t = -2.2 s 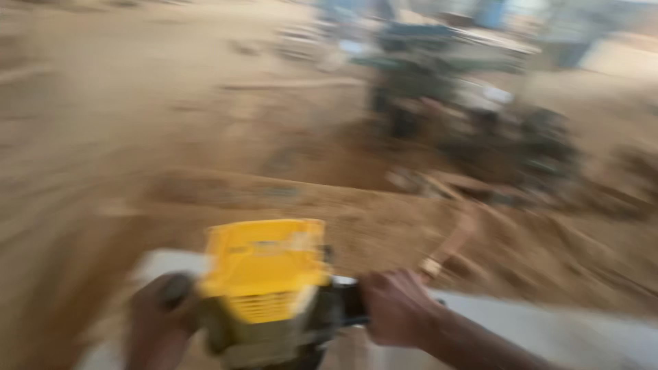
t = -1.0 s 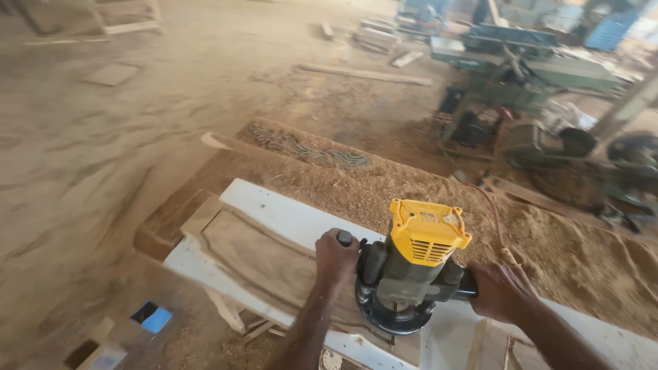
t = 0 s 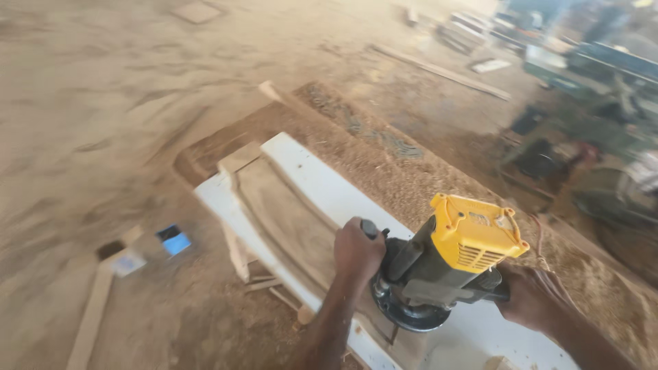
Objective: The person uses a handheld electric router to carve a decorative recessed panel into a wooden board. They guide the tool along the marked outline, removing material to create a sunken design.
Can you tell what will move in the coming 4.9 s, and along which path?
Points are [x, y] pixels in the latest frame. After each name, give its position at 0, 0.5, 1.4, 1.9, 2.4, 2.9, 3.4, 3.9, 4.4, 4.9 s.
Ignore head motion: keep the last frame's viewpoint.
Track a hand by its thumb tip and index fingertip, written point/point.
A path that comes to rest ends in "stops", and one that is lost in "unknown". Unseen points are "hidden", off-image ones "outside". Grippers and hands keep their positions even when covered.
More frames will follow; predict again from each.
yellow and black electric router: [449, 265] [432, 250] [437, 243] [433, 240] [430, 239] [425, 231] [426, 237] [437, 236] [430, 228] [423, 223]
left hand: [379, 230]/[371, 231] [371, 225]/[363, 229] [368, 228]/[360, 231] [368, 230]/[361, 231] [366, 231]/[358, 232] [360, 224]/[353, 226] [360, 228]/[353, 229] [368, 232]/[360, 230] [361, 226]/[353, 226] [357, 224]/[351, 225]
right hand: [498, 292]/[503, 281] [484, 277]/[487, 270] [477, 268]/[493, 263] [473, 267]/[491, 261] [470, 265]/[486, 258] [468, 263]/[482, 252] [470, 257]/[486, 255] [480, 270]/[493, 254] [471, 259]/[485, 246] [469, 253]/[482, 242]

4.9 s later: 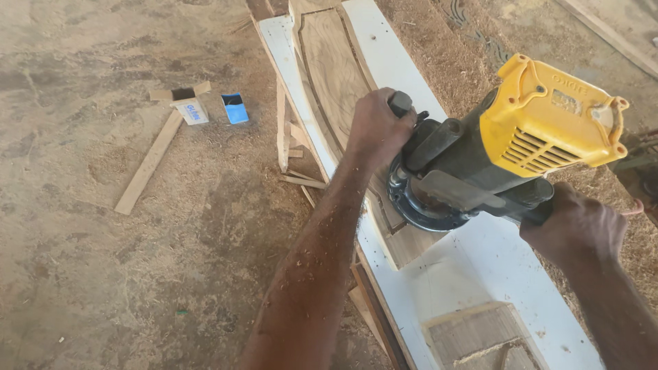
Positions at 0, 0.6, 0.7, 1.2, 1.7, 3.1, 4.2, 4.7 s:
yellow and black electric router: [491, 151] [487, 141] [483, 139] [481, 142] [483, 150] [484, 166] [487, 137] [493, 152]
left hand: [411, 113]/[403, 115] [409, 104]/[400, 107] [406, 102]/[398, 106] [403, 107]/[395, 113] [405, 112]/[395, 116] [406, 128]/[397, 127] [399, 106]/[394, 108] [400, 113]/[391, 115]
right hand: [529, 214]/[554, 209] [521, 206]/[548, 204] [522, 203]/[544, 202] [516, 202]/[546, 203] [519, 203]/[548, 207] [525, 217]/[549, 218] [529, 191]/[547, 187] [534, 198]/[550, 195]

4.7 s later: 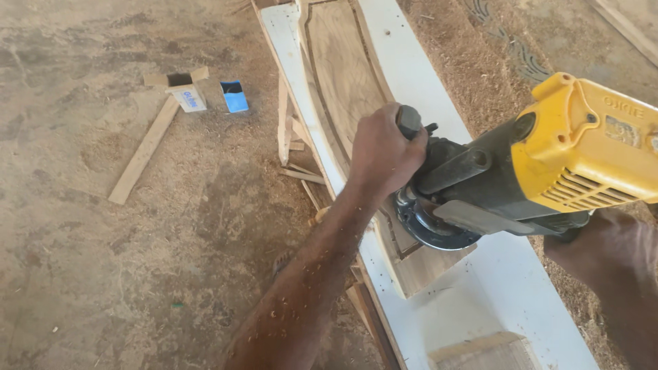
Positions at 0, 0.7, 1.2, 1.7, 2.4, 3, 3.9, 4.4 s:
yellow and black electric router: [519, 173] [506, 159] [497, 157] [489, 154] [489, 141] [498, 136] [508, 138] [511, 139]
left hand: [421, 128]/[410, 128] [412, 126]/[403, 124] [405, 128]/[396, 128] [400, 128]/[390, 129] [398, 118]/[391, 122] [411, 112]/[404, 110] [430, 100]/[423, 101] [434, 100]/[430, 98]
right hand: [556, 220]/[574, 218] [544, 203]/[565, 201] [540, 201]/[561, 197] [533, 197]/[554, 198] [532, 186]/[557, 199] [538, 187]/[559, 196] [532, 218]/[560, 217] [534, 215]/[565, 207]

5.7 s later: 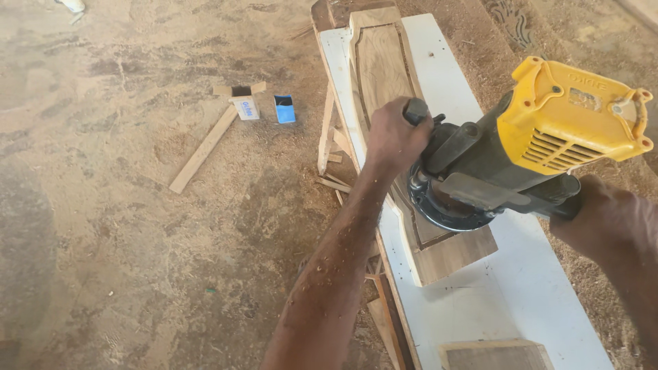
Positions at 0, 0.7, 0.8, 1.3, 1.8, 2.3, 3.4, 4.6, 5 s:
yellow and black electric router: [512, 149] [497, 162] [498, 163] [499, 167] [511, 168] [517, 169] [522, 163] [523, 155] [533, 153]
left hand: [427, 117]/[422, 116] [411, 133]/[406, 136] [410, 134]/[404, 136] [406, 147]/[403, 153] [406, 160]/[402, 163] [415, 170]/[412, 177] [417, 155]/[411, 155] [435, 129]/[427, 129] [451, 119]/[446, 113]
right hand: [557, 209]/[584, 202] [547, 202]/[560, 183] [548, 196]/[560, 182] [554, 196]/[567, 198] [563, 177]/[553, 139] [549, 178]/[527, 145] [570, 192]/[570, 147] [566, 209]/[599, 221] [575, 228]/[595, 231]

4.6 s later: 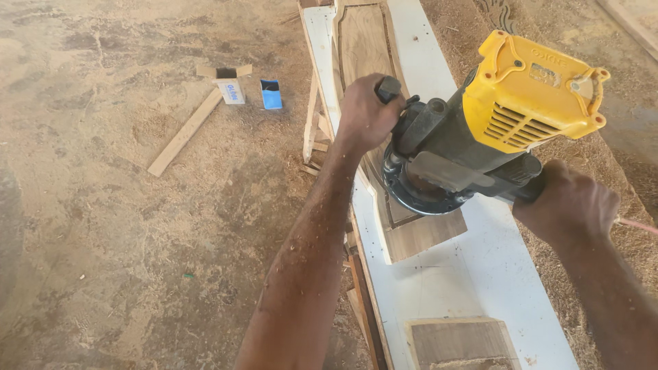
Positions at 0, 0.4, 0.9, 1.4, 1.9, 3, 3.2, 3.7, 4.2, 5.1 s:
yellow and black electric router: [479, 131] [489, 129] [502, 127] [492, 129] [485, 137] [490, 128] [487, 129] [480, 136] [478, 140] [488, 148]
left hand: [397, 101]/[391, 101] [414, 92]/[411, 87] [426, 89]/[419, 88] [408, 99]/[402, 97] [400, 110]/[394, 111] [405, 102]/[403, 104] [403, 104]/[398, 105] [394, 113]/[388, 112] [390, 122]/[385, 123] [392, 144]/[385, 145]
right hand: [519, 187]/[546, 197] [525, 204]/[542, 207] [530, 206]/[558, 205] [531, 192]/[554, 197] [526, 192]/[542, 181] [530, 181]/[553, 181] [526, 185]/[549, 173] [520, 183]/[537, 171] [518, 179]/[527, 162] [521, 175]/[523, 170]

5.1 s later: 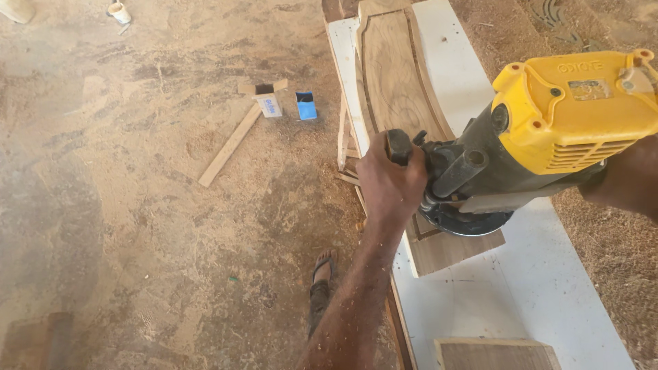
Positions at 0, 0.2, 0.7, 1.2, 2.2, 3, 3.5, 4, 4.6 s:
yellow and black electric router: [529, 146] [533, 145] [536, 150] [539, 142] [530, 130] [533, 127] [541, 129] [554, 135] [540, 155]
left hand: [413, 146]/[406, 147] [414, 152]/[407, 153] [422, 166]/[415, 169] [421, 152]/[411, 153] [425, 126]/[413, 127] [435, 113]/[428, 113] [447, 107]/[442, 98] [467, 102]/[461, 95] [458, 117]/[451, 115]
right hand: [576, 175]/[578, 169] [565, 176]/[567, 170] [565, 169]/[568, 163] [575, 160]/[579, 152] [590, 177]/[607, 160] [593, 186]/[620, 190] [590, 199]/[616, 200] [595, 221]/[632, 219] [599, 219]/[621, 214]

